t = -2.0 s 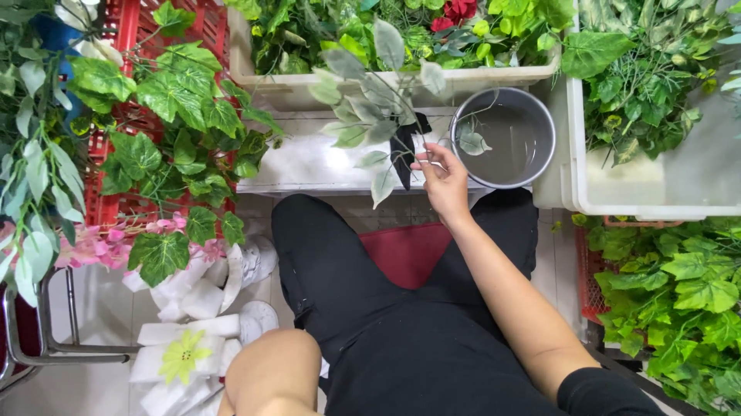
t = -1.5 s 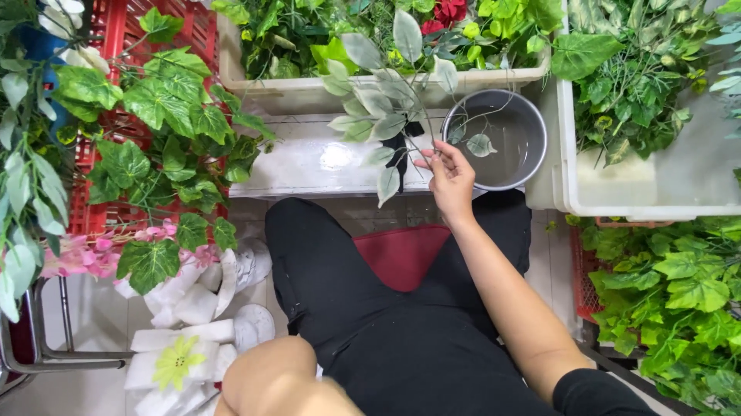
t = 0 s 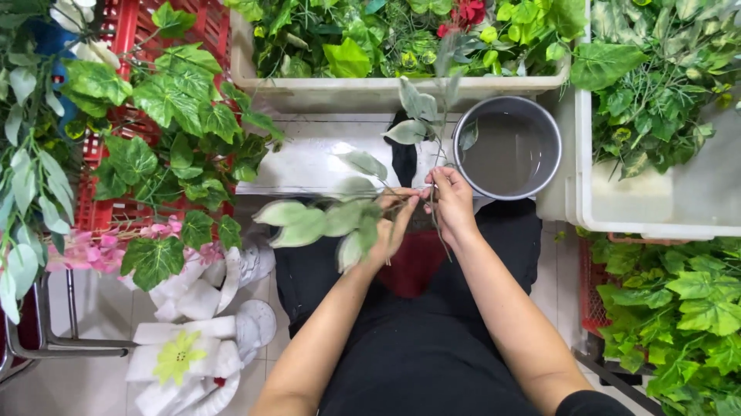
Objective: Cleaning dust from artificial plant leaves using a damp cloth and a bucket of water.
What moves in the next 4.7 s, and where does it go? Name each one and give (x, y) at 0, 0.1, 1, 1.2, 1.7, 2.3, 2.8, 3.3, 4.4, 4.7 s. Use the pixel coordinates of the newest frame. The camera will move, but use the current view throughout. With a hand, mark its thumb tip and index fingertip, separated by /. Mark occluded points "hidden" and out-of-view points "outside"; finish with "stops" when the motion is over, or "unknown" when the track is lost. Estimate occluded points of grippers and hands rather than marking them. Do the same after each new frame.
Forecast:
artificial branch with white-edged green leaves: (394, 179) (392, 165) (455, 143) (442, 139) (393, 143) (413, 149) (415, 148) (425, 162) (427, 162) (431, 165)
left hand: (417, 195)/(418, 189) (422, 196)/(423, 189) (419, 176)/(427, 181) (416, 175)/(412, 170) (388, 168)/(385, 155) (406, 180)/(409, 185) stops
right hand: (436, 168)/(430, 173) (435, 169)/(428, 174) (419, 185)/(415, 187) (414, 185)/(408, 186) (420, 196)/(412, 189) (410, 176)/(411, 162) (406, 175)/(406, 169) (408, 174)/(413, 156) (413, 171)/(417, 167) (411, 169)/(415, 169)

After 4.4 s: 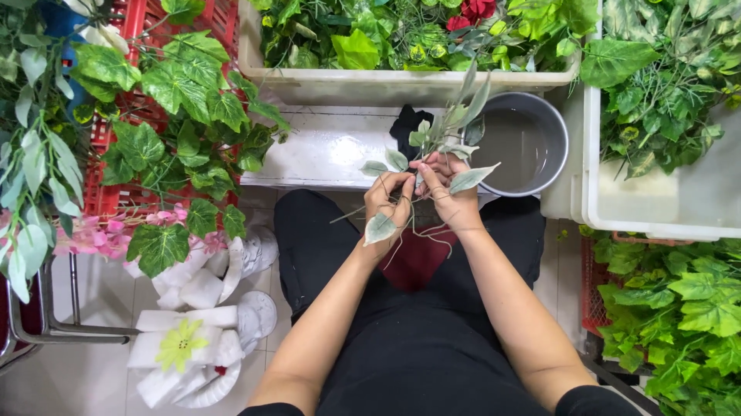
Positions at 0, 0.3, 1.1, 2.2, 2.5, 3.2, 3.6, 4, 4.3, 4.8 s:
artificial branch with white-edged green leaves: (434, 156) (438, 159) (378, 114) (420, 117) (425, 117) (408, 108) (413, 96) (407, 103) stops
left hand: (411, 177)/(414, 176) (412, 176)/(416, 180) (374, 149)/(377, 148) (420, 179)/(415, 158) (422, 182)/(416, 164) (408, 169)/(407, 149) (394, 162)/(395, 146) (394, 156)/(400, 147) (389, 156)/(395, 151) (385, 154)/(394, 150)
right hand: (420, 164)/(424, 160) (418, 162)/(421, 163) (414, 193)/(403, 188) (425, 166)/(424, 159) (434, 162)/(428, 160) (415, 175)/(413, 166) (413, 172)/(410, 166) (410, 178)/(406, 168) stops

